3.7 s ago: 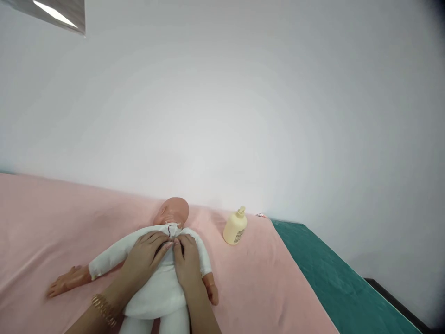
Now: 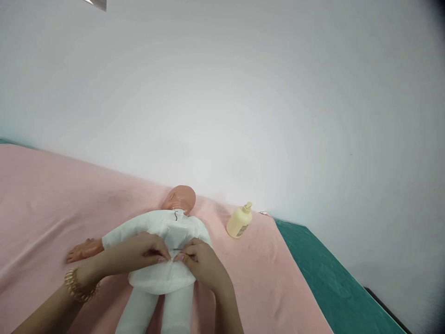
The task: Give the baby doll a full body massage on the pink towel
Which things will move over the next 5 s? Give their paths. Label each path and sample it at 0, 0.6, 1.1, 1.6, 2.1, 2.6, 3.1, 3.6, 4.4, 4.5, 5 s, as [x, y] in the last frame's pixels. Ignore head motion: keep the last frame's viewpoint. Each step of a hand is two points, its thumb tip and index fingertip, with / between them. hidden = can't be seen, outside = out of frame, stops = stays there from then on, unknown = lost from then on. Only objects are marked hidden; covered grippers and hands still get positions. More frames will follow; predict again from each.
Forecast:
right hand: [180, 255]/[171, 261] [189, 231]/[181, 240] [185, 230]/[177, 235] [181, 229]/[175, 225] [177, 231]/[177, 219] [182, 232]/[181, 221] [183, 287]/[164, 289] [179, 284]/[165, 291] [178, 259]/[170, 267] [179, 254]/[172, 262] [179, 249]/[174, 256]

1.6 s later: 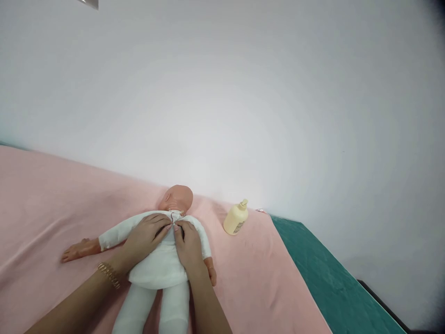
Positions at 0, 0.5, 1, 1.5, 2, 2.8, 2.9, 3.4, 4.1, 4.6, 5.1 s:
left hand: [170, 226]/[173, 225] [169, 227]/[175, 219] [169, 226]/[174, 218] [151, 287]/[163, 286] [146, 300]/[166, 284] [158, 268]/[168, 266] [156, 261]/[166, 259] [164, 247]/[164, 254] [172, 233]/[173, 227] [171, 232]/[173, 225] [172, 233]/[173, 222]
right hand: [177, 226]/[172, 223] [174, 228]/[174, 217] [179, 229]/[178, 219] [180, 282]/[161, 284] [176, 279]/[162, 287] [175, 255]/[167, 263] [176, 251]/[169, 258] [176, 246]/[171, 253] [173, 233]/[172, 226] [175, 231]/[171, 226] [175, 231]/[173, 221]

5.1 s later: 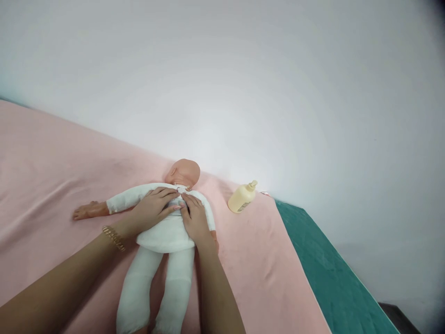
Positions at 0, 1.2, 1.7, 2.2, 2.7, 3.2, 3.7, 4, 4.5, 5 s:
left hand: [179, 205]/[180, 195] [175, 205]/[180, 191] [159, 262]/[169, 250] [160, 252]/[170, 245] [168, 241]/[170, 240] [172, 222]/[167, 229] [174, 218]/[170, 225] [174, 208]/[171, 214] [179, 208]/[181, 203] [177, 204]/[179, 198]

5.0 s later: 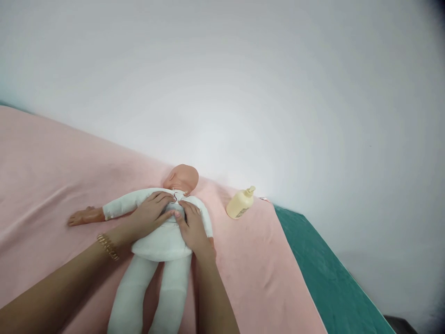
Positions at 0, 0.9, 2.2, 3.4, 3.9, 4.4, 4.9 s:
left hand: [175, 210]/[176, 203] [176, 209]/[179, 197] [163, 251]/[170, 248] [165, 233]/[171, 227] [172, 220]/[174, 217] [174, 209]/[176, 208] [172, 204]/[176, 199]
right hand: [176, 211]/[177, 202] [177, 211]/[179, 198] [179, 242]/[169, 253] [180, 223]/[170, 227] [182, 217]/[172, 221] [189, 199]/[179, 205] [188, 200]/[180, 201]

